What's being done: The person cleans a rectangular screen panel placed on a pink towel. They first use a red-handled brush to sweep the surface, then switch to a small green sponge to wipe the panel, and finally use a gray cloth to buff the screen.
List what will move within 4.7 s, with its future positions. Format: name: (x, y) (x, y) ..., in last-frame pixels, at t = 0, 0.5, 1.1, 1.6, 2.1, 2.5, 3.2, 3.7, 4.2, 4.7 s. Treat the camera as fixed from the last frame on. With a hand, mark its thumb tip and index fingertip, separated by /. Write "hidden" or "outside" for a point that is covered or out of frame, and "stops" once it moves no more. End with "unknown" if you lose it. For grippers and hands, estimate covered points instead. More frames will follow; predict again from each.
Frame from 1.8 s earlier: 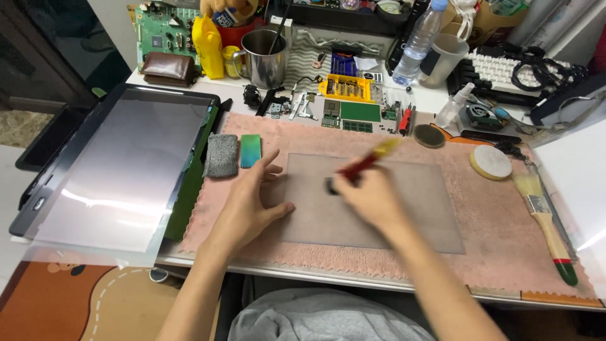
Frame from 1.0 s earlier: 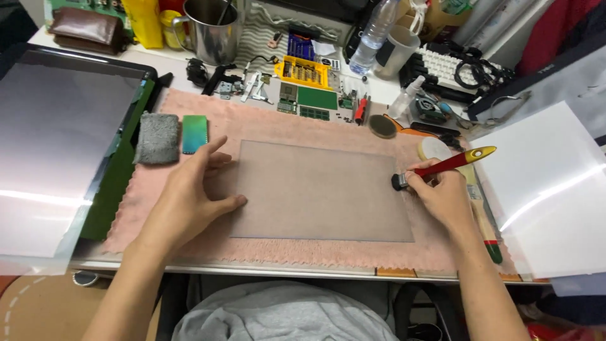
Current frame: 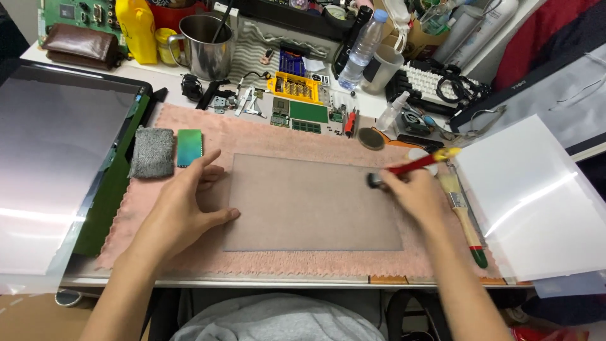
translucent rectangular screen panel: (311, 203) (314, 204) (311, 207) (309, 206) (303, 198) (307, 189) (315, 201) stops
red-handled brush with gold tip: (412, 167) (291, 142) (411, 155) (436, 166) (440, 167) (444, 169) (259, 123) (239, 214) (258, 172) (270, 133)
left hand: (231, 221)/(218, 151) (236, 218)/(219, 152) (235, 213)/(226, 159) (241, 191)/(222, 162) (228, 190)/(236, 176) (221, 186)/(226, 170) (209, 180)/(213, 172) (196, 167)/(202, 161) stops
right hand: (378, 173)/(381, 170) (267, 157)/(271, 156) (379, 161)/(378, 167) (412, 154)/(415, 154) (421, 155)/(421, 154) (426, 157)/(424, 153) (243, 141)/(248, 139) (224, 227)/(219, 227) (238, 192)/(235, 191) (252, 155)/(253, 153)

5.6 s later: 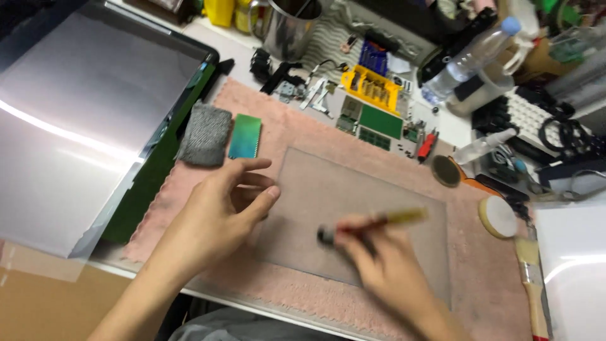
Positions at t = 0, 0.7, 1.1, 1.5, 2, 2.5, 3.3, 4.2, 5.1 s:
translucent rectangular screen panel: (358, 225) (359, 224) (356, 226) (352, 227) (347, 228) (344, 228) (336, 226) (333, 228) (323, 221)
red-handled brush with gold tip: (371, 224) (396, 182) (407, 296) (422, 202) (438, 179) (415, 285) (457, 241) (497, 196) (579, 214)
left hand: (275, 193)/(271, 165) (284, 205)/(284, 169) (282, 208)/(284, 171) (282, 206)/(284, 169) (280, 209)/(279, 166) (275, 206)/(275, 166) (272, 204)/(271, 168) (269, 205)/(271, 178) (248, 194)/(254, 180)
right hand: (341, 236)/(338, 226) (367, 195)/(364, 191) (371, 285)/(366, 275) (390, 211)/(387, 206) (399, 191)/(396, 187) (398, 289)/(385, 279) (423, 250)/(409, 241) (451, 203)/(444, 199) (508, 195)/(511, 190)

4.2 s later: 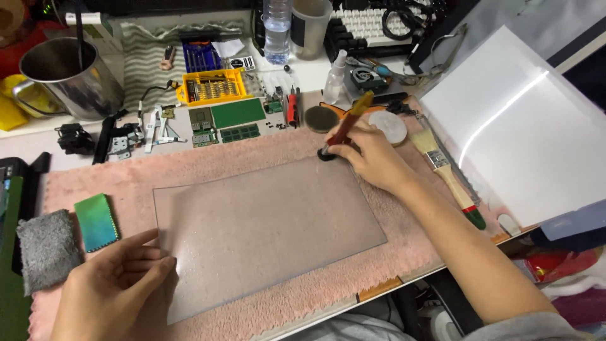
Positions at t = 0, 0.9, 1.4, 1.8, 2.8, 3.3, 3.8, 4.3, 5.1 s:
translucent rectangular screen panel: (265, 230) (259, 224) (290, 209) (264, 218) (255, 216) (255, 230) (253, 231) (263, 232) (275, 225)
red-handled brush with gold tip: (345, 128) (409, 106) (415, 102) (400, 159) (408, 171) (412, 176) stops
round olive-green sponge: (321, 118) (321, 118) (321, 118) (321, 118) (310, 122) (162, 203) (157, 217) (263, 189) (266, 200)
left hand: (168, 264)/(160, 236) (153, 262)/(154, 245) (159, 256)/(162, 229) (154, 255)/(159, 229) (164, 256)/(159, 245) (169, 280)/(172, 265) (163, 283)/(167, 270) (170, 273)/(172, 264) (187, 281)/(158, 191)
right hand: (332, 150)/(328, 148) (373, 112)/(374, 105) (382, 111)/(378, 107) (398, 164)/(394, 142) (305, 135)/(325, 98) (175, 230)/(186, 207) (155, 231)/(140, 221) (260, 203)/(251, 194) (262, 216)/(254, 196)

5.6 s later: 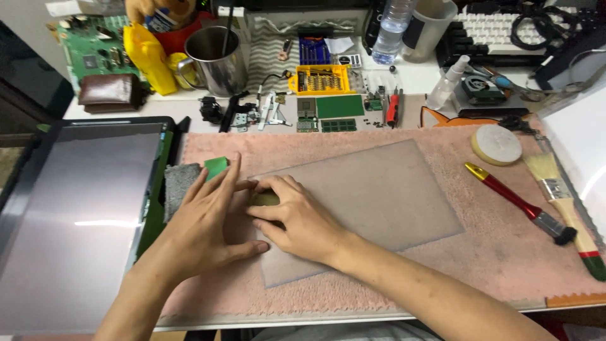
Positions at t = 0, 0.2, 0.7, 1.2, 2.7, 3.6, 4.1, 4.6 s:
round olive-green sponge: (266, 201) (328, 188) (399, 176) (272, 226) (377, 199) (272, 253) (443, 207) (366, 194)
left hand: (264, 250)/(239, 157) (265, 250)/(241, 158) (268, 252)/(245, 165) (270, 276)/(250, 176) (266, 264)/(253, 174) (267, 225)/(266, 195) (265, 229)/(263, 196) (274, 226)/(269, 198)
right hand: (256, 224)/(245, 212) (317, 208)/(308, 198) (384, 186)/(379, 160) (268, 250)/(257, 237) (366, 217)/(353, 210) (276, 279)/(257, 264) (436, 224)/(425, 211) (358, 210)/(350, 191)

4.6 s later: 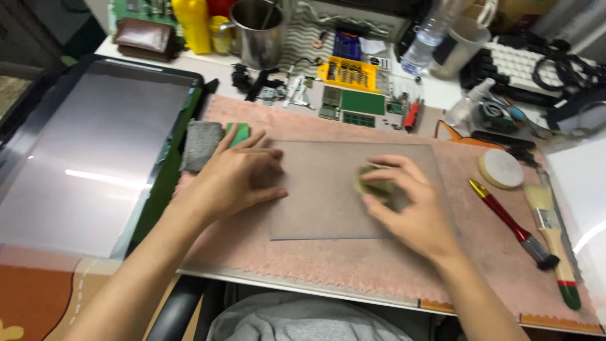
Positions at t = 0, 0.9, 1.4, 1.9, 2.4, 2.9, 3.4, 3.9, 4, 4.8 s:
translucent rectangular screen panel: (360, 189) (364, 187) (364, 190) (363, 191) (360, 190) (361, 188) (359, 192) (352, 194) (352, 194) (344, 193)
round olive-green sponge: (377, 186) (286, 162) (290, 192) (310, 198) (308, 186) (337, 165) (331, 225) (342, 150) (339, 156) (366, 159)
left hand: (283, 199)/(283, 172) (283, 197)/(279, 129) (284, 194)/(277, 151) (284, 189)/(278, 150) (280, 190)/(278, 153) (295, 175)/(296, 153) (301, 178)/(299, 160) (320, 175)/(326, 159) (321, 179)/(323, 164) (334, 175)/(335, 166)
right hand: (367, 199)/(364, 179) (273, 168)/(266, 158) (275, 209)/(269, 199) (299, 214)/(290, 188) (297, 199)/(288, 186) (322, 173)/(318, 157) (315, 235)/(308, 218) (329, 158)/(328, 142) (327, 165)/(324, 150) (355, 166)/(355, 153)

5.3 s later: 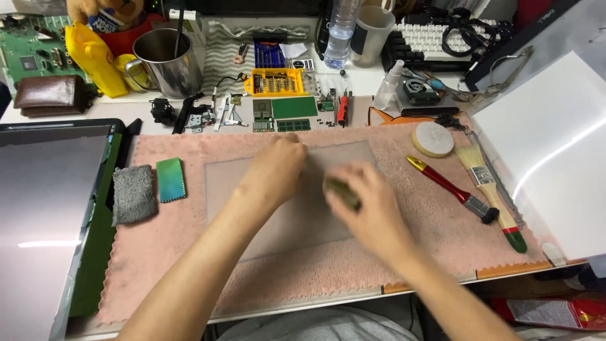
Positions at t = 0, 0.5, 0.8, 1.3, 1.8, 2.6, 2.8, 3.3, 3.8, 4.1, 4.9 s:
round olive-green sponge: (342, 193) (364, 228) (361, 157) (387, 232) (262, 239) (228, 246) (232, 243) (350, 218) (336, 206) (221, 230) (348, 198)
left hand: (298, 175)/(299, 161) (316, 184)/(304, 179) (317, 183)/(304, 174) (315, 186)/(305, 174) (202, 225)/(193, 225) (211, 241)/(203, 243) (213, 240)/(202, 244) (213, 243)/(201, 249) (213, 256)/(209, 241) (216, 261)/(205, 229) (225, 281)/(205, 227)
right hand: (329, 198)/(328, 178) (349, 240)/(342, 223) (349, 164)/(347, 145) (378, 247)/(371, 226) (258, 262)/(248, 239) (212, 268)/(208, 252) (223, 265)/(214, 249) (338, 228)/(331, 223) (323, 224)/(317, 203) (215, 252)/(201, 234) (337, 212)/(334, 186)

